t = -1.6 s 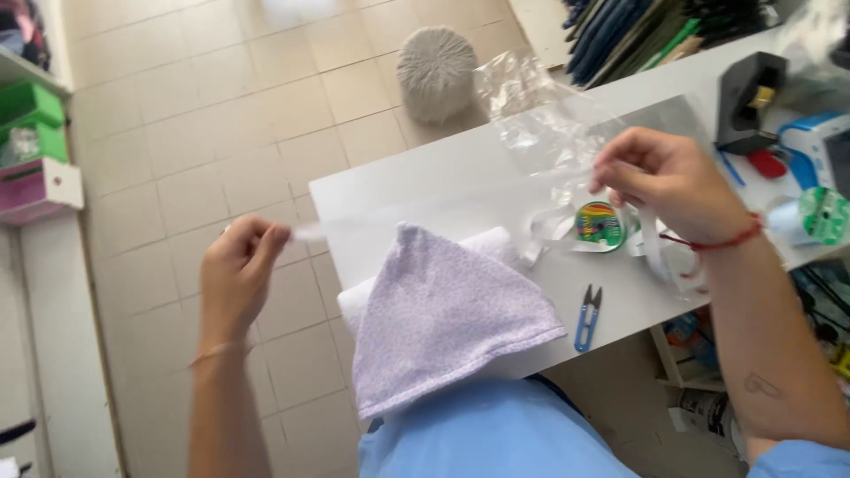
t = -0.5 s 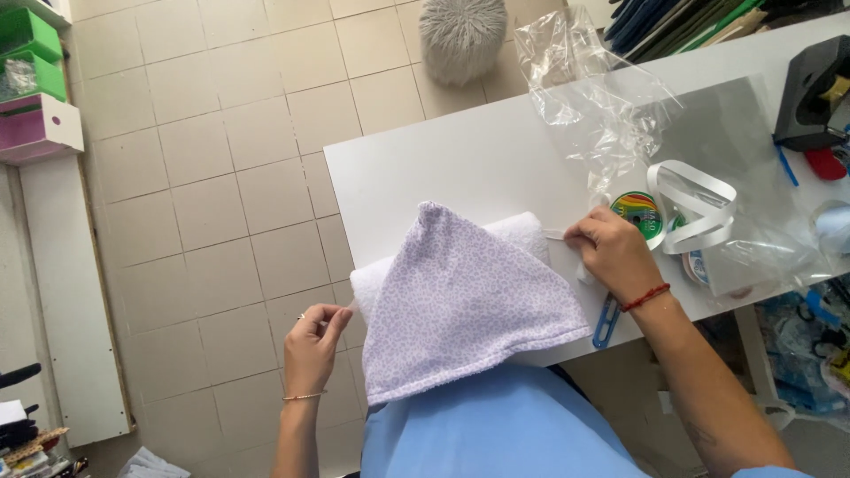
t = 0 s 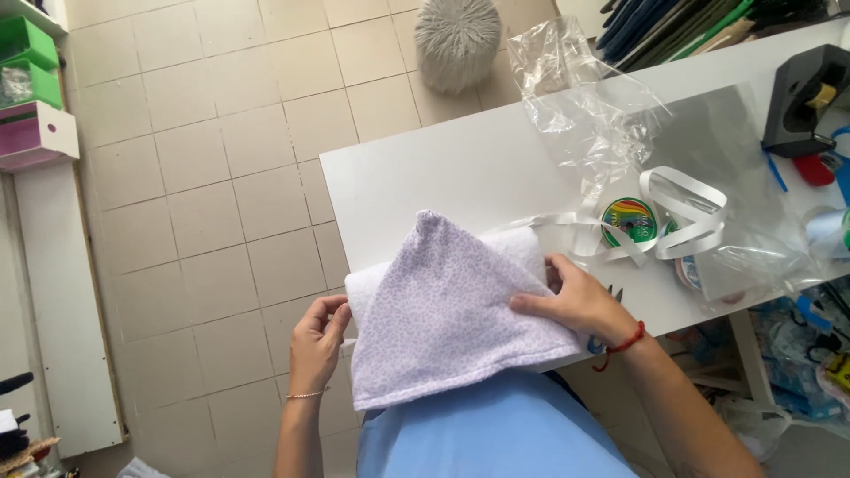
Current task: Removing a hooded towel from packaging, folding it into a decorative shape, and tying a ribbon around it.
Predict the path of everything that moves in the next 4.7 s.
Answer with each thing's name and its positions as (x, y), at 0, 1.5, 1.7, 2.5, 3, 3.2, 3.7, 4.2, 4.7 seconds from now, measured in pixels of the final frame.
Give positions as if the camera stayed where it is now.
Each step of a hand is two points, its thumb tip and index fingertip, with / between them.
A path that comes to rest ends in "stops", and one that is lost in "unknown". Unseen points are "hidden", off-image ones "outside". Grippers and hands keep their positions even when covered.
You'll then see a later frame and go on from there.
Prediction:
lilac patterned hooded towel: (454, 312) (459, 249) (459, 249) (456, 259) (452, 257) (454, 252) (455, 259) stops
cut length of white ribbon: (531, 222) (555, 237) (499, 240) (580, 212) (652, 208) (683, 206) (767, 200) stops
long white ribbon from the spool: (684, 212) (684, 212) (684, 212) (684, 212) (684, 212) (684, 212) (684, 212) (672, 187) (706, 161)
left hand: (347, 306)/(349, 300) (463, 262)/(456, 257) (474, 273)/(478, 246) (410, 304)/(349, 256) (406, 299)/(348, 252) (407, 299)/(347, 251) (373, 298)/(337, 256) (358, 308)/(345, 278) (363, 297)/(351, 272)
right hand: (512, 304)/(536, 268) (540, 229)/(536, 228) (526, 228)/(513, 243) (608, 172)/(595, 174) unknown

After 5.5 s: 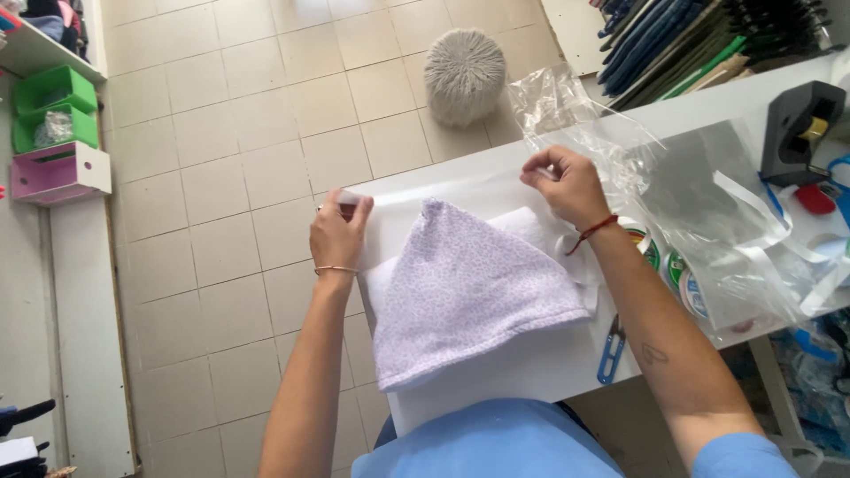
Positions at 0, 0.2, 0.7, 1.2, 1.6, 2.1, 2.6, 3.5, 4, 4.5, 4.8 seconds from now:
lilac patterned hooded towel: (467, 292) (467, 292) (462, 294) (463, 238) (480, 207) (485, 211) (485, 211) (485, 211) (481, 244) (488, 305) (463, 310)
long white ribbon from the spool: (445, 186) (463, 211) (514, 211) (439, 233) (380, 250) (369, 259) (384, 225) (594, 195) (464, 278) (461, 263) (425, 290)
crumpled clear plastic bag: (578, 130) (578, 130) (578, 130) (578, 130) (578, 130) (578, 130) (590, 119) (688, 154) stops
left hand: (368, 199)/(353, 201) (351, 235)/(343, 242) (373, 327)/(381, 329) (389, 269)/(398, 269) (367, 257)/(366, 232) (341, 261)/(343, 275) (386, 203)/(382, 216) (422, 268)/(404, 289) (435, 290)/(457, 274) (461, 334)/(472, 290) (513, 382)/(462, 308)
right hand: (524, 179)/(524, 169) (513, 198)/(512, 191) (556, 265)/(547, 270) (541, 231)/(536, 210) (575, 192)/(566, 199) (594, 199)/(594, 201) (582, 159)/(605, 123) (608, 171)/(609, 159) (521, 194)/(520, 184) (464, 228)/(459, 212) (388, 282)/(370, 295)

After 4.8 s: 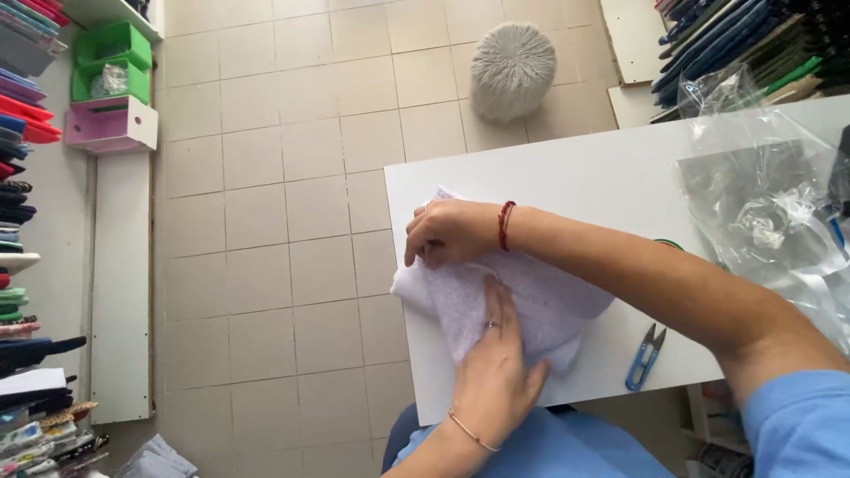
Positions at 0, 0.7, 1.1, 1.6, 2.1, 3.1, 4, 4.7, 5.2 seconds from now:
long white ribbon from the spool: (465, 270) (498, 292) (367, 238) (372, 212) (376, 194) (339, 150) (448, 225) (430, 225) (458, 238)
green rainbow-label ribbon spool: (668, 247) (668, 247) (668, 247) (668, 247) (668, 247) (667, 141) (656, 218) stops
left hand: (547, 369)/(504, 289) (409, 229)/(409, 234) (312, 242)/(321, 235) (323, 210)/(313, 192) (328, 193)/(328, 176) (303, 168)/(290, 133) (396, 215)/(401, 174) (384, 232)/(391, 236) (440, 252)/(431, 257)
right hand: (432, 255)/(413, 265) (534, 321)/(539, 302) (621, 327)/(617, 316) (650, 298)/(644, 298) (561, 194)/(574, 171) (670, 141)/(700, 108) (614, 302)/(615, 292) (622, 310)/(627, 310) (790, 359)/(780, 367)

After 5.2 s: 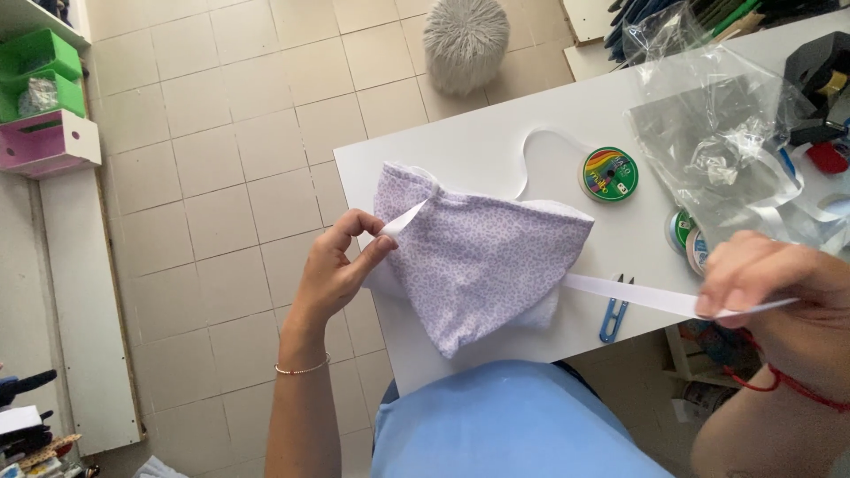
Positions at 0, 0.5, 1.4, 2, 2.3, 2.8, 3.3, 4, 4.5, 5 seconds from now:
long white ribbon from the spool: (405, 219) (452, 210) (454, 215) (476, 233) (482, 248) (474, 261) (465, 281) (467, 264) stops
left hand: (392, 237)/(384, 243) (444, 239)/(449, 228) (476, 223)/(464, 231) (477, 230)/(450, 219) (492, 276)/(479, 250) (480, 284)/(464, 275) (473, 295)/(465, 295) (460, 333)/(456, 331) (458, 344)/(444, 347) (482, 345)/(479, 346)
right hand: (739, 298)/(731, 307) (646, 274)/(663, 269) (518, 232)/(516, 238) (488, 255)/(490, 260) (493, 246)/(493, 248) (488, 265)/(482, 264) (478, 284)/(475, 276) (478, 213)/(487, 214) (480, 199)/(489, 203) (466, 200)/(477, 202)

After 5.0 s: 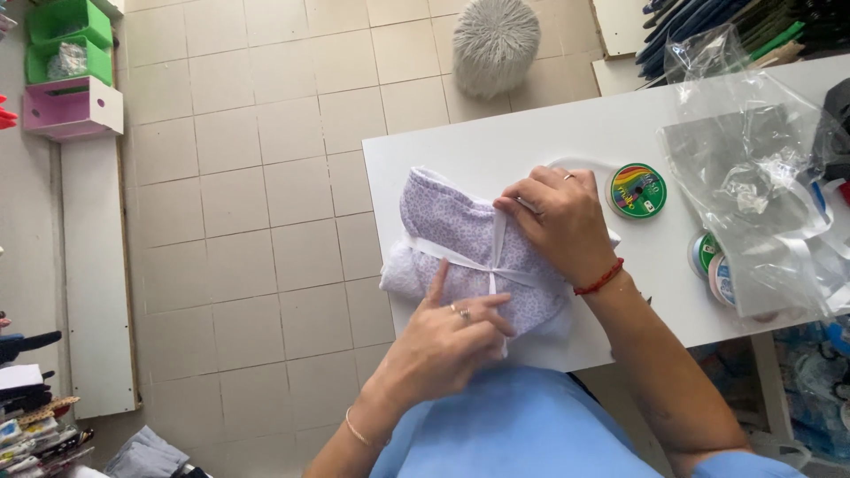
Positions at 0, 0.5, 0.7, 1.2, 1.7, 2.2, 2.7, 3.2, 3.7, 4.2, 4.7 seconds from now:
long white ribbon from the spool: (493, 270) (490, 251) (493, 254) (492, 255) (496, 261) (494, 260) (498, 262) (496, 265) (496, 262) (513, 264) (509, 273)
left hand: (502, 346)/(499, 347) (491, 251)/(481, 231) (512, 260)/(489, 232) (511, 260)/(503, 260) (510, 266)/(500, 266) (487, 257)/(475, 251) (497, 276)/(486, 274) (490, 269)/(484, 264) (490, 288)/(493, 279) (508, 283)/(493, 276) (503, 282)/(489, 267)
right hand: (498, 200)/(509, 203) (513, 231)/(510, 232) (516, 240)/(510, 231) (520, 253)/(518, 244) (500, 269)/(498, 265) (512, 257)/(508, 271) (509, 249)/(506, 263) (507, 263)/(503, 277) (504, 275)/(499, 277) (527, 238)/(526, 246) (513, 307)/(519, 313)

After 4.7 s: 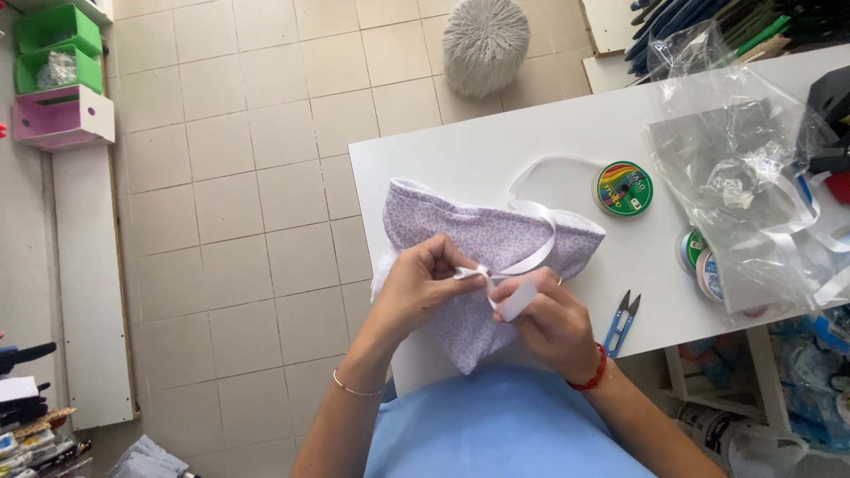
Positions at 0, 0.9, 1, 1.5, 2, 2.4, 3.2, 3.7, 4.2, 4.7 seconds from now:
long white ribbon from the spool: (489, 275) (487, 263) (487, 264) (476, 276) (472, 280) (475, 279) (471, 272) (467, 276) (471, 277) (487, 275)
left hand: (484, 284)/(470, 269) (484, 273)/(479, 290) (486, 280)/(479, 294) (469, 284)/(467, 293) (458, 316)/(452, 281) (465, 263)/(469, 253) (460, 264)/(453, 245) (452, 279)/(439, 278) (458, 296)/(456, 289) (481, 261)/(467, 253)
right hand: (492, 309)/(498, 315) (504, 255)/(484, 248) (498, 255)/(479, 250) (487, 255)/(484, 260) (515, 262)/(518, 258) (486, 304)/(492, 300) (475, 312)/(495, 316) (494, 281)/(493, 281) (506, 292)/(502, 280) (507, 266)/(508, 262)

